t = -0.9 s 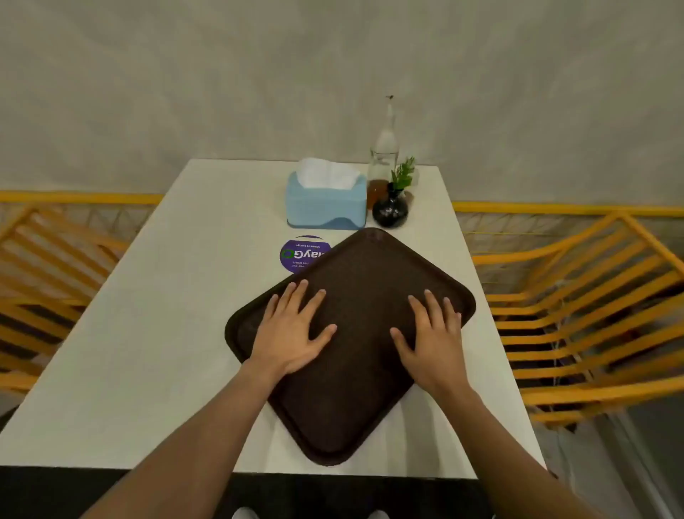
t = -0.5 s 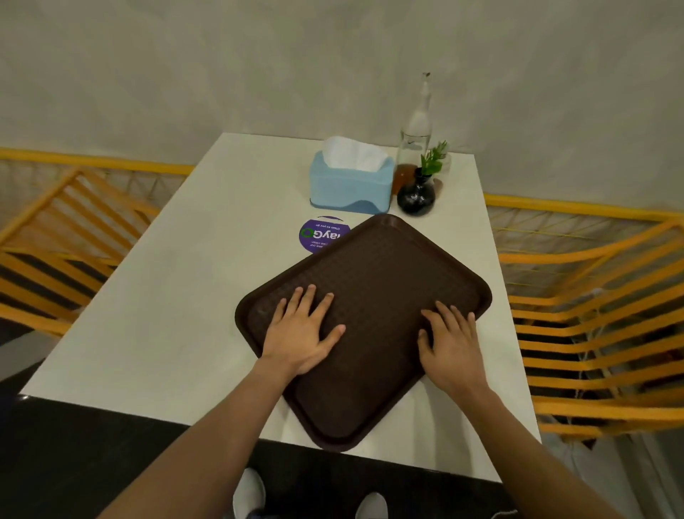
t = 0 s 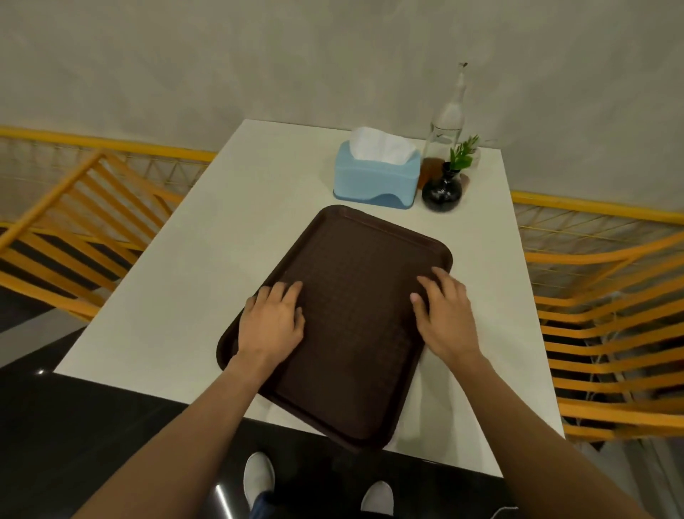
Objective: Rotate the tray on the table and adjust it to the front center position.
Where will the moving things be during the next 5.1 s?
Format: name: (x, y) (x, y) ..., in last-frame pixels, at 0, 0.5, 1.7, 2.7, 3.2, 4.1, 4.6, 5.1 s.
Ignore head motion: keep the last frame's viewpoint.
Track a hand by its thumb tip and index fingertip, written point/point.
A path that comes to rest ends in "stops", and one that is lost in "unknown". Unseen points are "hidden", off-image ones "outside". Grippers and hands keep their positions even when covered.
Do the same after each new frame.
dark brown plastic tray: (342, 316) (336, 312) (239, 283) (229, 261) (230, 265) (232, 255) (233, 254) (232, 243)
left hand: (299, 309)/(295, 283) (250, 296)/(260, 271) (154, 291)/(156, 266) (145, 271)/(151, 245) (146, 276)/(152, 252) (150, 266)/(156, 241) (154, 267)/(156, 239) (177, 242)/(186, 216)
right hand: (418, 295)/(423, 281) (410, 321)/(429, 298) (294, 294)/(315, 270) (269, 288)/(299, 265) (270, 293)/(300, 268) (269, 281)/(300, 259) (271, 280)/(303, 258) (282, 282)/(307, 269)

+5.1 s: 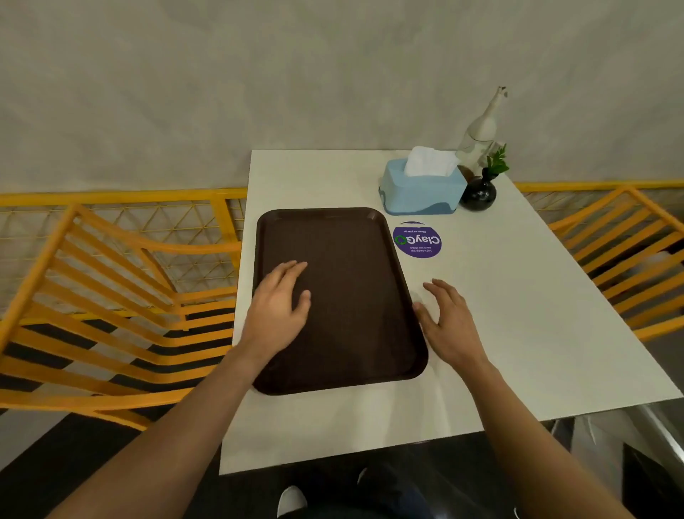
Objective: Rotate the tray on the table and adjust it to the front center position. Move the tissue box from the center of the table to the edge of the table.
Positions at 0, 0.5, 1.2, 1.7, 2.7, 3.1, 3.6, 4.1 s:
light blue tissue box: (423, 185) (423, 185) (425, 185) (421, 190) (360, 165) (304, 162) (287, 158) (285, 153)
left hand: (306, 288)/(301, 259) (406, 225)/(396, 201) (425, 204)/(386, 176) (419, 205)/(392, 185) (351, 182)/(325, 155) (291, 180)/(266, 152) (271, 171)/(251, 147) (272, 165)/(249, 146)
right hand: (417, 301)/(426, 284) (454, 238)/(461, 221) (449, 206)/(464, 180) (440, 210)/(458, 186) (384, 179)/(401, 158) (321, 179)/(344, 155) (300, 171)/(322, 151) (298, 164)/(317, 145)

